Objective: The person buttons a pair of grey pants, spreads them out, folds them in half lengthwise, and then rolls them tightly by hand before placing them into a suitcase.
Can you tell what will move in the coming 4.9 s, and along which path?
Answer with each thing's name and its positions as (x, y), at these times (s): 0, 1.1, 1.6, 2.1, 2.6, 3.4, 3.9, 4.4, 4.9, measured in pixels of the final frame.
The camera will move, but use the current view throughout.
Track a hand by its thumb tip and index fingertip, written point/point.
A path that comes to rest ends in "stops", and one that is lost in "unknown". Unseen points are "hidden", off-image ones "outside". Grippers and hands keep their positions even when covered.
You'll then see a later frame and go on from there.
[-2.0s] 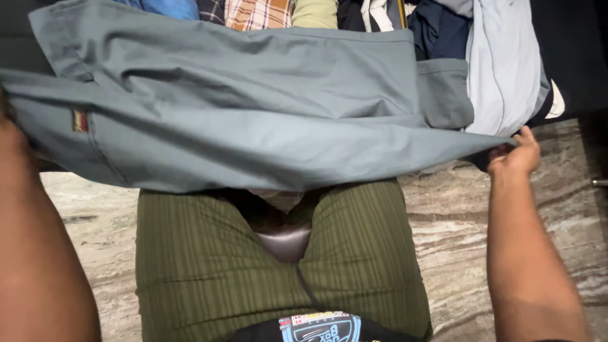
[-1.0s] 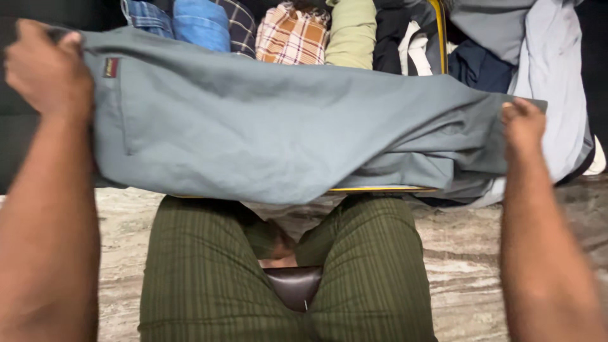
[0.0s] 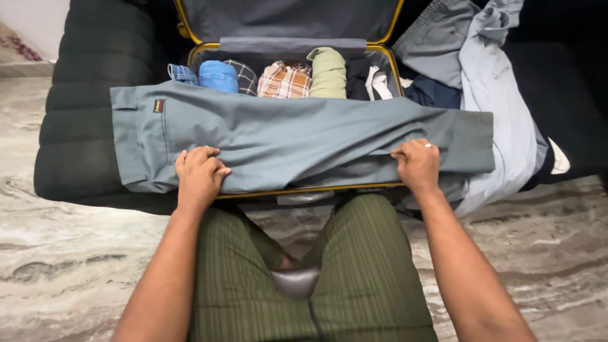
grey pants: (290, 140) (280, 137) (280, 136) (278, 134) (279, 137) (231, 136) (193, 128) (202, 130) (213, 131)
left hand: (229, 169)/(220, 166) (248, 170)/(244, 168) (272, 189)/(276, 178) (297, 202)/(284, 183) (179, 193)/(176, 210) (86, 141)/(31, 121) (41, 120)/(11, 94) unknown
right hand: (395, 154)/(395, 155) (352, 171)/(353, 171) (314, 189)/(315, 171) (295, 213)/(296, 181) (293, 208)/(292, 183) (289, 196)/(286, 171) (303, 170)/(305, 148) (365, 157)/(367, 146) (437, 180)/(432, 174)

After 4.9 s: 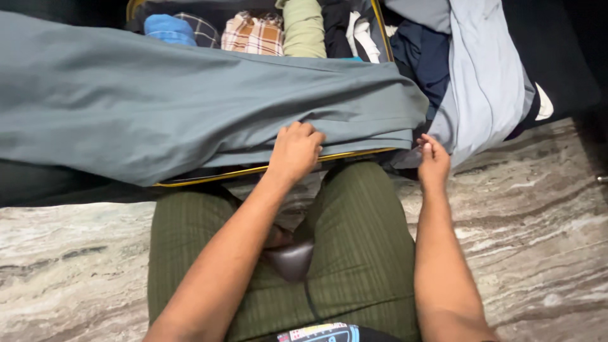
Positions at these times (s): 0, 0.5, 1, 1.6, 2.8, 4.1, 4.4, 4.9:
grey pants: (171, 107) (181, 109) (196, 104) (198, 104) (219, 99) (232, 101) (231, 104) (222, 102)
left hand: (319, 147)/(321, 139) (327, 141)/(325, 139) (328, 144)/(325, 139) (329, 146)/(322, 146) (346, 152)/(337, 133) (423, 165)/(433, 115) (416, 164)/(431, 116) (408, 154)/(416, 123)
right hand: (426, 141)/(422, 135) (428, 127)/(412, 125) (433, 126)/(440, 120) (424, 140)/(413, 143) (453, 143)/(422, 128) (448, 139)/(472, 119) (442, 135)/(458, 110) (423, 136)/(424, 111)

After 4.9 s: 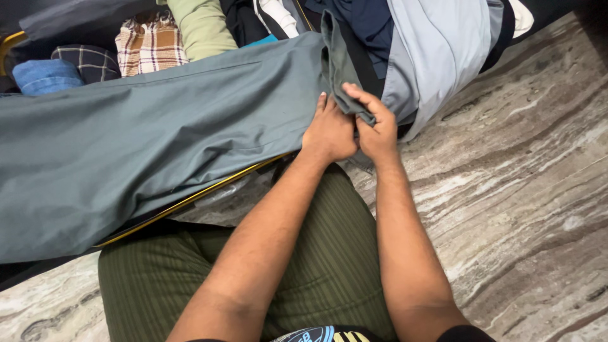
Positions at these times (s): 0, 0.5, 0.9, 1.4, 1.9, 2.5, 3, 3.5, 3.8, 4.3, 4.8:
grey pants: (114, 152) (122, 151) (129, 145) (134, 147) (155, 133) (180, 116) (201, 108) (182, 118) (164, 123) (155, 130) (144, 143)
left hand: (356, 137)/(356, 99) (363, 134)/(366, 109) (370, 90)/(374, 88) (389, 124)/(393, 104) (359, 55)/(360, 20) (363, 49)/(363, 40) (373, 19)/(372, 17) (376, 52)/(370, 23) (383, 103)/(380, 96) (394, 107)/(399, 79) (390, 112)/(373, 71)
right hand: (362, 116)/(351, 88) (396, 119)/(388, 111) (394, 117)/(389, 113) (404, 108)/(387, 100) (390, 105)/(400, 92) (390, 111)/(387, 105) (379, 107)/(374, 99) (381, 113)/(380, 104) (388, 112)/(383, 106) (399, 101)/(386, 91) (397, 102)/(388, 83)

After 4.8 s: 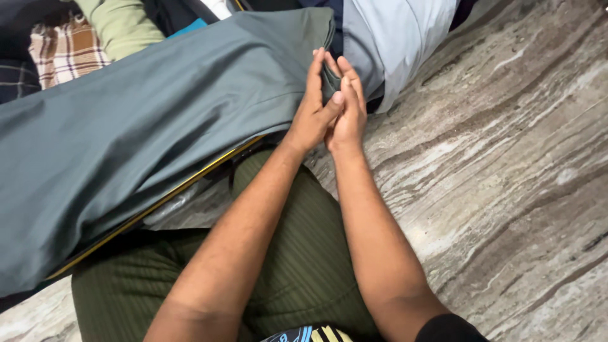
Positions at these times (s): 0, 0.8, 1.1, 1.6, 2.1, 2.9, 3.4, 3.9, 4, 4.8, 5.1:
grey pants: (67, 171) (52, 193) (46, 193) (46, 190) (42, 195) (53, 192) (47, 195) (41, 196) (47, 199) (52, 198) (51, 195)
left hand: (341, 95)/(318, 52) (352, 122)/(368, 88) (356, 153)/(366, 100) (373, 170)/(390, 113) (256, 174)/(262, 149) (333, 105)/(299, 61) (335, 102)/(301, 52) (269, 122)/(242, 88) (266, 129)/(239, 96) (301, 154)/(269, 111) (302, 154)/(270, 109)
right hand: (349, 82)/(339, 63) (389, 84)/(371, 72) (396, 89)/(379, 92) (381, 92)/(373, 85) (385, 74)/(363, 39) (375, 98)/(361, 25) (336, 104)/(336, 29) (268, 113)/(261, 68) (256, 120)/(257, 81) (320, 135)/(314, 125) (310, 144)/(310, 125)

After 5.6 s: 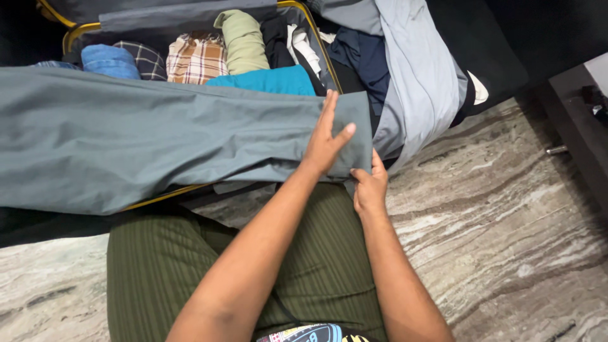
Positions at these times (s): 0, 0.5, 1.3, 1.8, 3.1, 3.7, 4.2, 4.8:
grey pants: (147, 138) (142, 140) (139, 146) (141, 143) (125, 148) (124, 151) (104, 154) (111, 151)
left hand: (352, 129)/(333, 94) (301, 110)/(316, 97) (310, 102)/(300, 91) (295, 93)/(297, 88) (345, 156)/(331, 121) (324, 188)/(339, 144) (308, 203)/(338, 156) outside
right hand: (352, 171)/(363, 143) (328, 173)/(330, 140) (311, 190)/(296, 165) (305, 189)/(292, 175) (344, 165)/(333, 164) (339, 173)/(351, 140) (333, 165)/(326, 115) (328, 170)/(330, 166)

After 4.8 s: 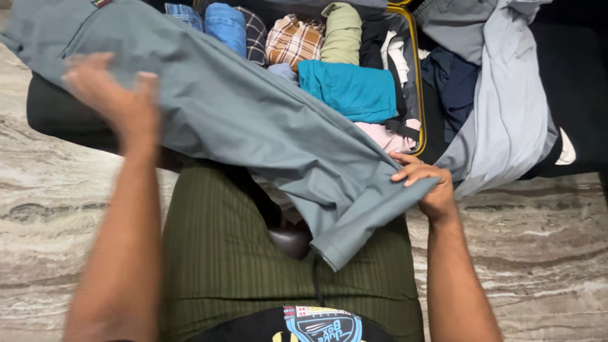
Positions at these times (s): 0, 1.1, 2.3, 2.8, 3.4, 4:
grey pants: (228, 112) (294, 114) (338, 147) (329, 155) (334, 159) (336, 156)
left hand: (148, 75)/(108, 62) outside (337, 321)/(364, 276) (331, 296)/(334, 255) (321, 282)/(321, 246) (312, 301)/(351, 280)
right hand: (405, 190)/(407, 186) (548, 231)/(539, 231) (462, 298)/(450, 279) (430, 269)/(424, 254) (419, 241)/(414, 230) (416, 243)/(413, 234)

